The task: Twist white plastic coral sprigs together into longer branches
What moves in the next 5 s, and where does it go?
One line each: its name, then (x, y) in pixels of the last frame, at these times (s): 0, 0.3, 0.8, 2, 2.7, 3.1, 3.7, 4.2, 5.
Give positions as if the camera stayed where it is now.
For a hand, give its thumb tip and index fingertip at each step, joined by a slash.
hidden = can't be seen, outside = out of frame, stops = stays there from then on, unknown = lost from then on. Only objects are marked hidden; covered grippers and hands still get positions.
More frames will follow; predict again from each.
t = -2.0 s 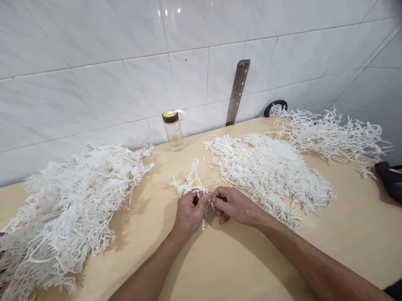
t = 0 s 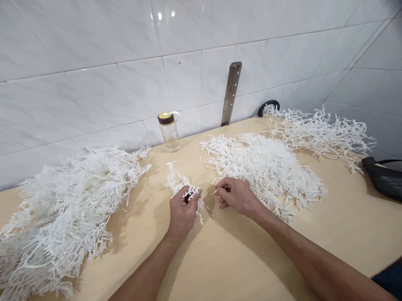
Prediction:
white plastic coral sprig bunch: (189, 191) (195, 190) (195, 187) (205, 192) (201, 189) (202, 191) (204, 194) (206, 196) (201, 192)
left hand: (200, 191)/(194, 203) (200, 188)/(203, 197) (204, 190)/(200, 195) (205, 193)/(208, 196) (206, 192)/(204, 198) (203, 192)/(203, 196) (206, 192)/(205, 196) (213, 196)/(209, 203) (206, 193)/(200, 194)
right hand: (217, 191)/(217, 192) (239, 167)/(238, 167) (221, 178)/(219, 179) (213, 187)/(215, 192) (212, 189)/(214, 196) (212, 193)/(210, 197) (211, 191)/(211, 196) (212, 192)/(211, 195) (209, 196)/(208, 198)

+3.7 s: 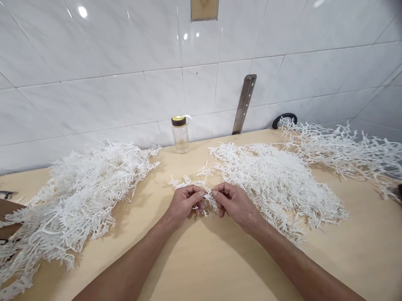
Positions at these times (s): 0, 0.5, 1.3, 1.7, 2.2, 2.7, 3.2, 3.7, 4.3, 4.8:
left hand: (207, 191)/(207, 196) (214, 196)/(209, 203) (208, 192)/(202, 194) (210, 194)/(204, 195) (210, 193)/(204, 197) (213, 197)/(208, 194) (210, 192)/(202, 197) (210, 196)/(203, 197) (212, 195)/(206, 198) (208, 191)/(201, 200)

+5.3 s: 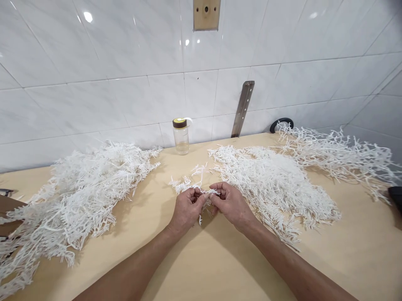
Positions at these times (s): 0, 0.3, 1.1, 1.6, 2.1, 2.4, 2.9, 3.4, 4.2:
left hand: (210, 194)/(206, 199) (211, 196)/(207, 200) (205, 190)/(200, 200) (205, 191)/(202, 200) (210, 194)/(203, 205) (213, 196)/(209, 204) (210, 195)/(205, 204) stops
right hand: (209, 196)/(211, 189) (209, 198)/(210, 188) (211, 191)/(212, 188) (211, 194)/(210, 199) (213, 195)/(210, 196) (215, 194)/(212, 196) (214, 194)/(212, 198) (214, 197)/(211, 200) (228, 187)/(225, 189)

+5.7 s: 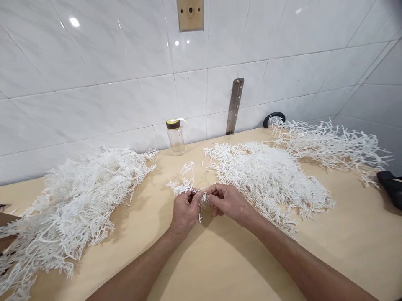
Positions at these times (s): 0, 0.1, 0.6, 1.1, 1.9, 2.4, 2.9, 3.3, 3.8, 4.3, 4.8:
right hand: (207, 197)/(206, 198) (206, 195)/(207, 199) (208, 194)/(212, 201) (208, 196)/(209, 202) (224, 185)/(224, 187) (217, 183)/(218, 189) (206, 197)/(210, 201) (204, 195)/(208, 200) (205, 196)/(210, 200) (207, 199)/(210, 200) (221, 188)/(223, 189)

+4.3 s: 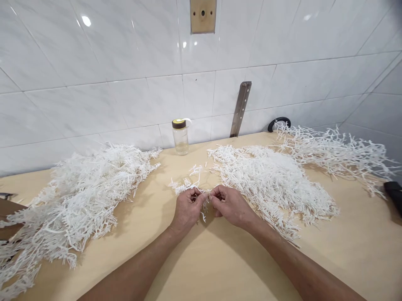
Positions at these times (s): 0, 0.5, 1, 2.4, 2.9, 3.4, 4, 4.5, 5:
left hand: (208, 193)/(205, 201) (208, 192)/(204, 203) (206, 189)/(204, 200) (205, 192)/(207, 201) (206, 192)/(208, 203) (207, 193)/(207, 205) (207, 195)/(207, 204) (203, 188)/(202, 196) (205, 185)/(203, 192)
right hand: (210, 199)/(212, 201) (224, 190)/(226, 190) (216, 189)/(217, 191) (208, 198)/(208, 202) (208, 196)/(208, 202) (208, 199)/(211, 204) (210, 204)/(211, 208) (231, 181)/(232, 184) (222, 185)/(221, 189)

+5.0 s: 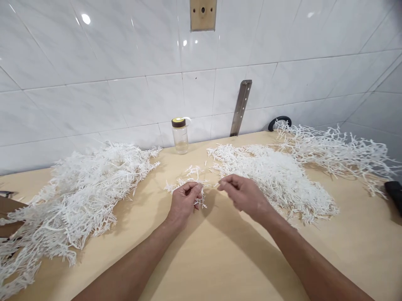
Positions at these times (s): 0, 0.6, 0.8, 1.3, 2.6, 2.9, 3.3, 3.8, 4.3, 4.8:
white plastic coral sprig bunch: (195, 188) (201, 191) (202, 191) (202, 192) (201, 191) (202, 192) (201, 190) (200, 194) (203, 192) (204, 192)
left hand: (204, 184)/(202, 191) (207, 189)/(208, 193) (207, 189)/(209, 192) (208, 191)/(206, 196) (209, 192)/(207, 198) (207, 192)/(205, 199) (205, 191)/(203, 198) (204, 186)/(205, 195) unknown
right hand: (221, 183)/(220, 188) (206, 192)/(209, 199) (207, 191)/(209, 199) (208, 198)/(212, 201) (204, 195)/(211, 205) (206, 198)/(211, 205) (211, 199)/(213, 201) (207, 194)/(210, 194) (209, 191)/(209, 199) (205, 201)/(211, 206)

